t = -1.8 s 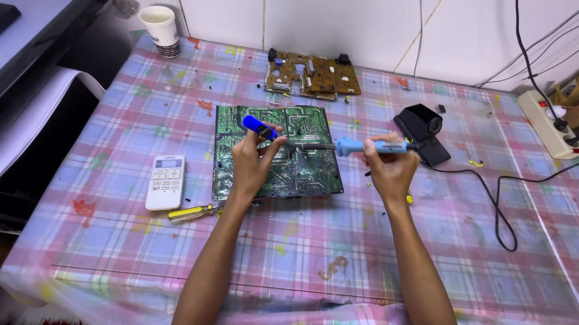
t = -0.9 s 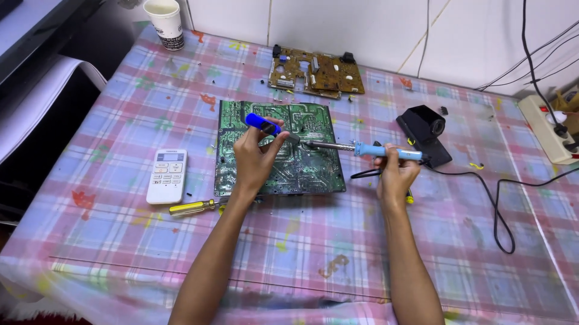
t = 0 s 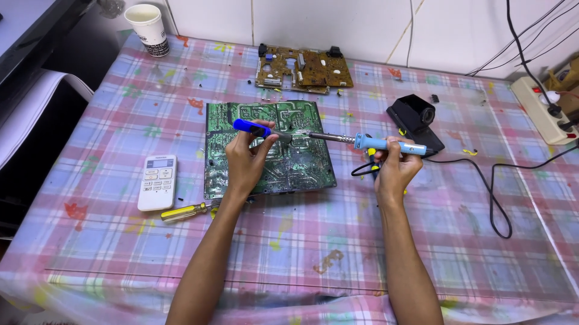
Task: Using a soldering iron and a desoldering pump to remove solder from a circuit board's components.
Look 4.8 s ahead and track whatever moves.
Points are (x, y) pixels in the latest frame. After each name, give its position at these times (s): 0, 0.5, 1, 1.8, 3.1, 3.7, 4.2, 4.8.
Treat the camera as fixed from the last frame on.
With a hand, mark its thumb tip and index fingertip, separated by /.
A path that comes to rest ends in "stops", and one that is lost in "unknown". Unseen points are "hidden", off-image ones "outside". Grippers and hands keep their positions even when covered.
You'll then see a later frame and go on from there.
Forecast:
light blue soldering iron: (368, 143) (372, 141) (375, 142) (366, 142) (307, 104) (313, 101) (354, 144) (425, 137)
blue and silver desoldering pump: (263, 132) (274, 135) (270, 132) (268, 125) (197, 124) (194, 127) (200, 126) (317, 184)
left hand: (275, 133)/(267, 124) (287, 139)/(278, 127) (282, 136)/(274, 125) (282, 128)/(275, 120) (195, 118)/(192, 116) (187, 119)/(186, 118) (201, 118)/(198, 118) (338, 185)/(334, 182)
right hand: (389, 138)/(388, 140) (394, 137)/(392, 140) (397, 137)/(395, 138) (387, 138)/(385, 141) (303, 97)/(305, 92) (308, 89)/(315, 88) (375, 137)/(373, 140) (452, 144)/(447, 144)

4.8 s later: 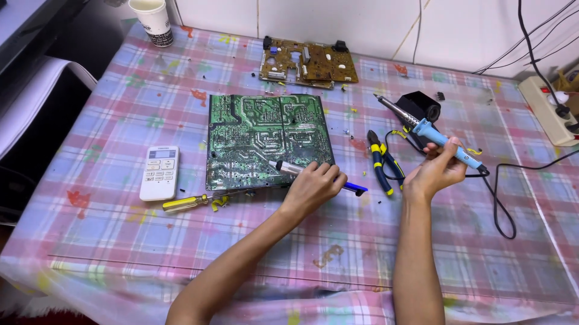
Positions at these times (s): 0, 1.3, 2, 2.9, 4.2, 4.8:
light blue soldering iron: (429, 133) (352, 143) (356, 140) (362, 140) (359, 141) (357, 140)
blue and silver desoldering pump: (318, 178) (198, 122) (203, 123) (228, 138) (218, 136) (238, 126)
left hand: (340, 179)/(336, 177) (202, 113)/(198, 109) (207, 111)/(203, 110) (238, 133)/(246, 140) (210, 119)/(198, 123) (234, 112)/(220, 98)
right hand: (456, 141)/(451, 141) (382, 136)/(378, 140) (384, 133)/(381, 137) stops

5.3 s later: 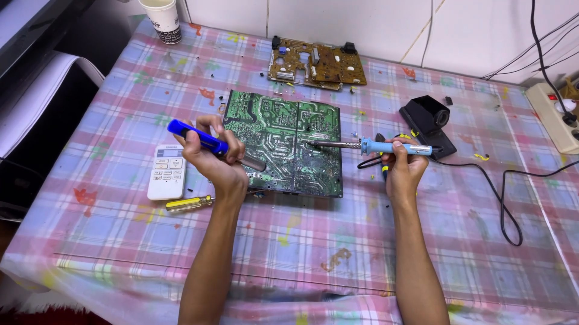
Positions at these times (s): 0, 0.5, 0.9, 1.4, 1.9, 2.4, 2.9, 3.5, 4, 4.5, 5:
light blue soldering iron: (375, 146) (407, 143) (502, 159) (476, 145) (474, 144) (474, 144) (474, 144) (474, 144) (476, 146) (473, 136) (388, 142)
blue and silver desoldering pump: (218, 147) (231, 130) (236, 137) (244, 136) (243, 117) (311, 104) (295, 96) (303, 98) (221, 111) (223, 112) (241, 112)
left hand: (191, 132)/(195, 126) (225, 112)/(211, 106) (220, 121)/(216, 121) (232, 117)/(225, 115) (253, 112)/(221, 93) (300, 136)/(284, 114) (292, 138)/(298, 149) (297, 139)/(312, 143) (259, 119)/(242, 104) (230, 114)/(231, 102) (251, 118)/(236, 96)
right hand: (394, 140)/(394, 141) (427, 137)/(422, 141) (524, 166)/(516, 166) (493, 151)/(490, 152) (435, 140)/(443, 143) (308, 85)/(299, 87) (295, 56)/(278, 57) (325, 76)/(321, 54) (489, 155)/(510, 163) (501, 145)/(495, 145) (403, 137)/(404, 139)

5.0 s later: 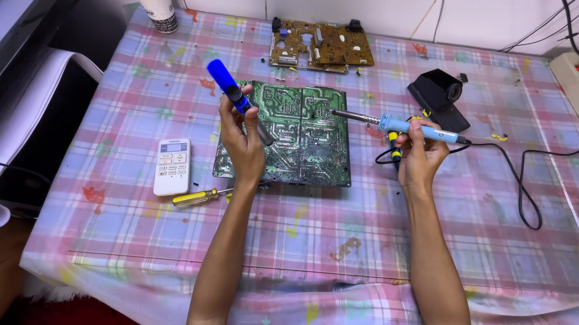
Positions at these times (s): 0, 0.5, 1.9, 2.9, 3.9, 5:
light blue soldering iron: (398, 126) (384, 133) (379, 142) (374, 145) (378, 141) (378, 142)
blue and silver desoldering pump: (241, 103) (260, 108) (259, 107) (263, 109) (265, 109) (269, 111)
left hand: (252, 109)/(234, 86) (272, 112)/(255, 97) (271, 111)/(256, 97) (277, 112)/(260, 98) (279, 113)/(263, 98) (283, 115)/(268, 100)
right hand: (414, 121)/(415, 122) (404, 124)/(402, 127) (397, 137)/(395, 138) (386, 142)/(387, 141) (396, 135)/(396, 137) (398, 132)/(394, 139)

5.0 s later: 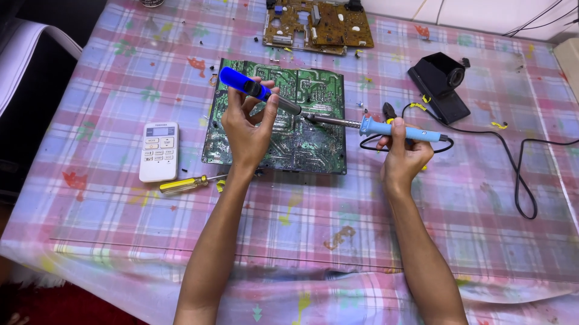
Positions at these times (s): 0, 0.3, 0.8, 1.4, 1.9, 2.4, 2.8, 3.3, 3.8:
light blue soldering iron: (376, 128) (377, 129) (377, 129) (375, 128) (362, 66) (352, 62) (345, 66) (332, 66) (337, 66)
blue and silver desoldering pump: (261, 92) (261, 93) (261, 92) (257, 90) (236, 86) (234, 86) (236, 86) (221, 83) (250, 88)
left hand: (275, 97)/(259, 80) (276, 97)/(258, 80) (275, 97)/(258, 79) (272, 95)/(253, 78) (250, 87)/(229, 72) (249, 86)/(226, 72) (247, 86)/(228, 73) (230, 83)/(213, 72) (263, 93)/(246, 76)
right hand: (397, 118)/(392, 125) (399, 119)/(394, 125) (399, 120)/(395, 125) (397, 119)/(394, 126) (362, 46)/(363, 56) (345, 48)/(349, 55) (333, 58)/(343, 60) (318, 64)/(325, 64) (321, 58)/(331, 61)

